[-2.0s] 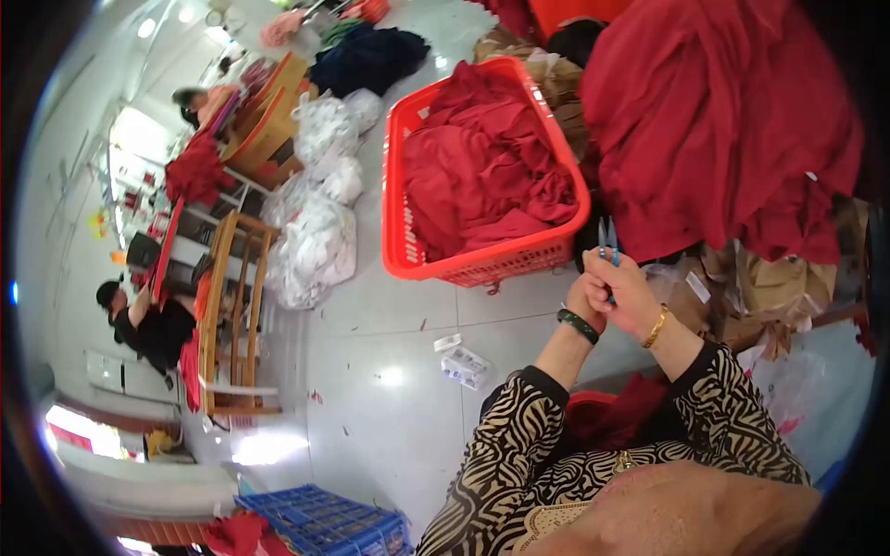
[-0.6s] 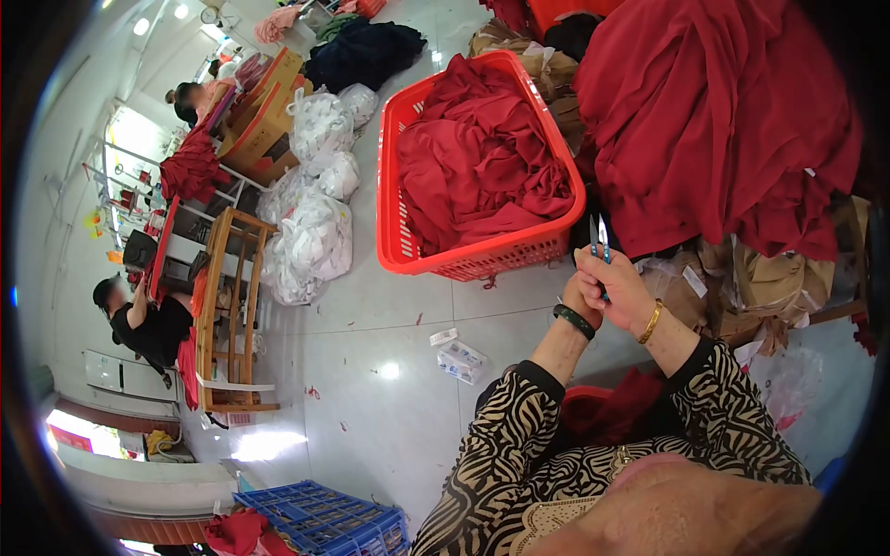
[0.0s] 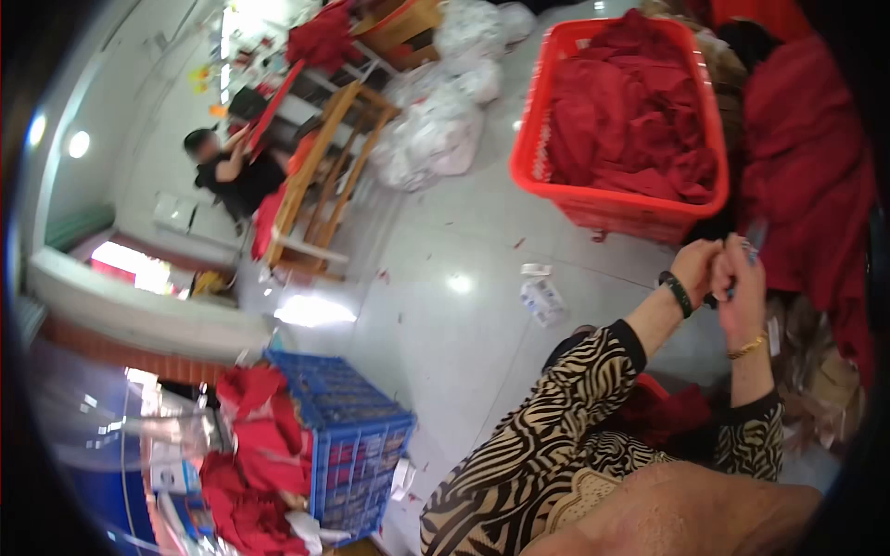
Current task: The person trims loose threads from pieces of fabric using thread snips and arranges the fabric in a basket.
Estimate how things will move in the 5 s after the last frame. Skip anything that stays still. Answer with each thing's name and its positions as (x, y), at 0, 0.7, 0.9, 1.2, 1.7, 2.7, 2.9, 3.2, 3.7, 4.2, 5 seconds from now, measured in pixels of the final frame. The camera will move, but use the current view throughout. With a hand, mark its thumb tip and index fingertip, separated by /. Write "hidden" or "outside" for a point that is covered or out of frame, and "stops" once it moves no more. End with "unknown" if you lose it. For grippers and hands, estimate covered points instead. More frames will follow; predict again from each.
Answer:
blue-handled thread snips: (750, 247) (735, 254) (734, 257) (737, 257) (732, 259) (729, 259) (729, 259) (734, 262) (730, 258) (762, 248) (777, 254)
left hand: (716, 255)/(720, 256) (633, 409)/(682, 400) (630, 445)/(686, 428) (639, 453)/(696, 433) (644, 446)/(703, 433) (693, 433)/(693, 434) (690, 431)/(693, 426) (705, 252)/(710, 267) (686, 177)/(698, 166) (755, 273)/(758, 255) (757, 325)/(766, 285)
right hand: (734, 241)/(732, 256) (721, 245)/(725, 262) (719, 248)/(723, 262) stops

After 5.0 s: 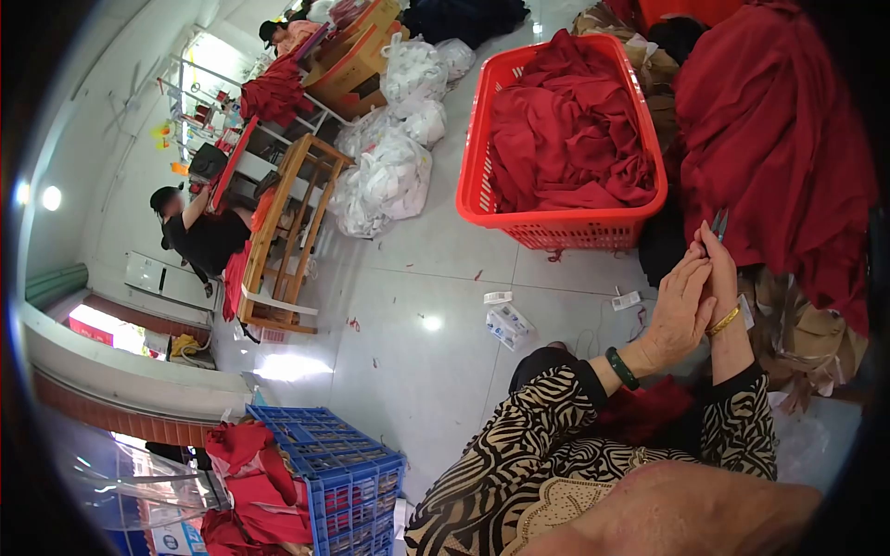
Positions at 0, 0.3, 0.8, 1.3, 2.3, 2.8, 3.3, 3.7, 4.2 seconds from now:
left hand: (708, 300)/(708, 261) (709, 300)/(706, 262) (706, 299)/(705, 262) (706, 299)/(703, 263) (698, 296)/(695, 268) stops
right hand: (707, 223)/(701, 235) (706, 223)/(700, 236) (703, 224)/(698, 236) (703, 225)/(698, 237) (692, 230)/(688, 243) stops

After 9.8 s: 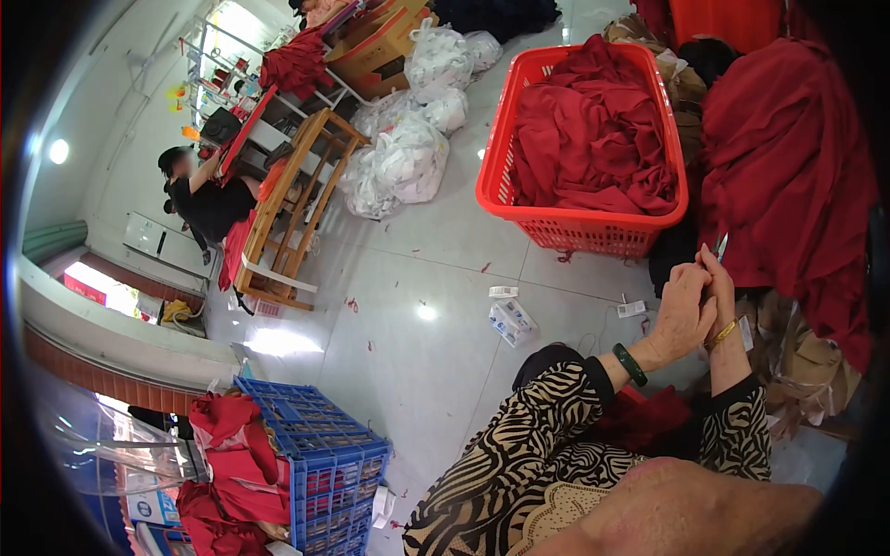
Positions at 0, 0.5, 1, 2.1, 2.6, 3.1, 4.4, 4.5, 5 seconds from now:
blue-handled thread snips: (719, 249) (719, 250) (721, 246) (761, 261) (730, 284) (781, 264) (814, 270) (810, 268) (790, 267)
dark red fabric garment: (786, 167) (786, 167) (786, 167) (786, 167) (788, 210) (808, 241) (768, 266) (765, 266) (758, 248)
left hand: (709, 300)/(707, 281) (710, 301)/(708, 281) (708, 298)/(705, 280) (702, 244)/(698, 238) (722, 245)/(715, 241) (691, 221)/(698, 233) (734, 325)/(736, 322) (732, 318)/(731, 320) (704, 230)/(722, 253)
right hand: (706, 247)/(700, 257) (707, 247)/(700, 258) (708, 252)/(701, 258) (751, 252)/(742, 258) (727, 280)/(710, 297) (774, 253)/(758, 260) (793, 261)/(805, 257) (787, 262)/(799, 257) (766, 269)/(779, 266)

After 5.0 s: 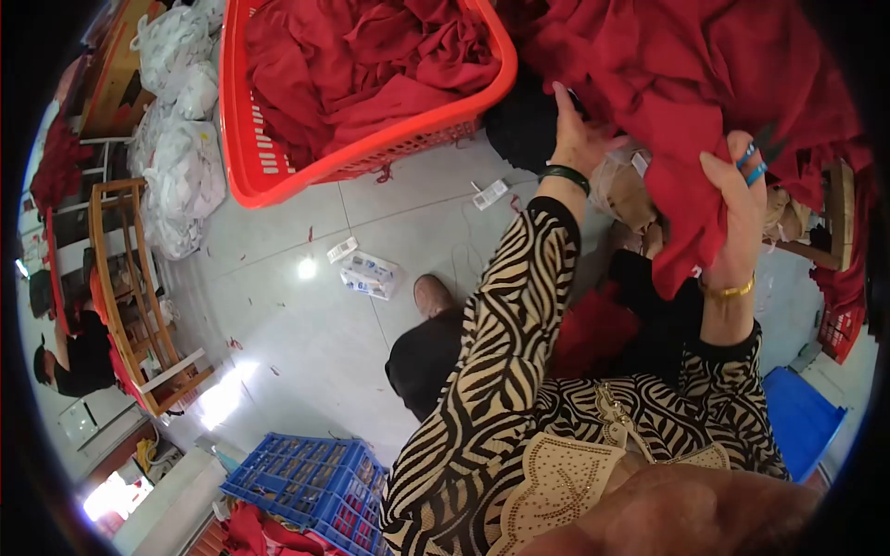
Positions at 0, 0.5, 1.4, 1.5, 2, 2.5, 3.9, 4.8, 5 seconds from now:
blue-handled thread snips: (754, 158) (700, 136) (693, 113) (694, 109) (588, 67) (668, 28) (662, 33) (674, 53) (673, 54)
dark red fabric garment: (681, 118) (658, 69) (671, 47) (668, 48) (680, 59) (667, 76) (651, 70) (657, 74) (657, 74)
left hand: (554, 81)/(586, 98) (602, 37)/(605, 22) (676, 134)/(674, 118) (677, 147)/(677, 129) (694, 178)/(700, 143) (569, 102)/(567, 96) (589, 63)/(590, 66) (569, 59)/(554, 42) (567, 64)/(566, 65)
right hand: (709, 159)/(730, 152) (659, 148)/(675, 135) (657, 104)/(681, 85) (660, 98)/(680, 84) (611, 74)/(586, 44) (646, 43)/(641, 27) (640, 45)/(632, 31) (652, 47)/(649, 42) (652, 53)/(651, 46)

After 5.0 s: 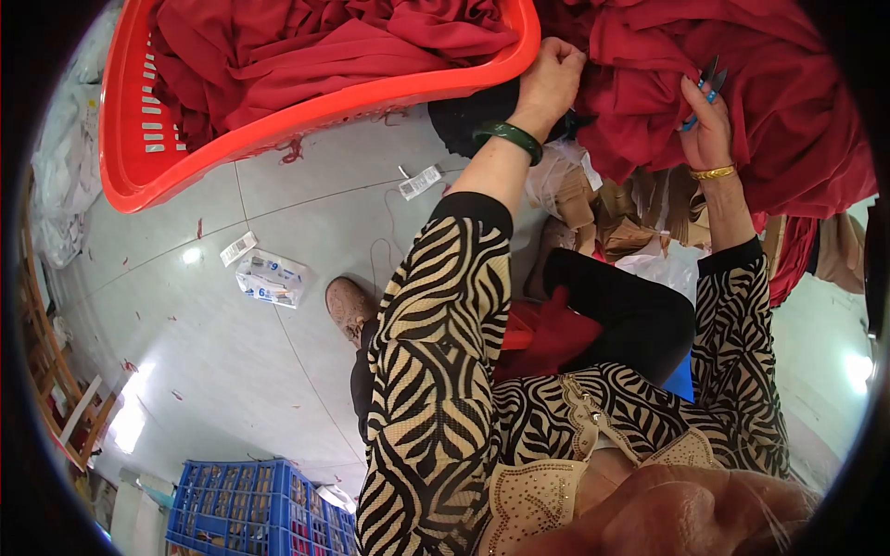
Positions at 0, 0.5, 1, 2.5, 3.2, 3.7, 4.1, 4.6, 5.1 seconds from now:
blue-handled thread snips: (706, 92) (641, 107) outside (618, 66) (587, 44) (687, 46) (679, 47) (677, 89) (666, 117)
dark red fabric garment: (654, 90) (672, 77) (692, 74) (681, 71) (682, 77) (658, 83) (670, 69) (676, 58) (678, 58)
left hand: (584, 59)/(577, 58) (590, 12)/(592, 16) outside outside (649, 179)/(651, 165) (569, 78)/(557, 87) (665, 92)/(650, 118) (665, 112)/(650, 135) (662, 112)/(645, 138)
right hand: (686, 82)/(684, 75) (629, 102)/(633, 90) outside (592, 24)/(579, 43) (579, 57)/(575, 25) (659, 40)/(660, 32) (647, 44)/(655, 31) (659, 84)/(650, 84) (666, 86)/(649, 115)

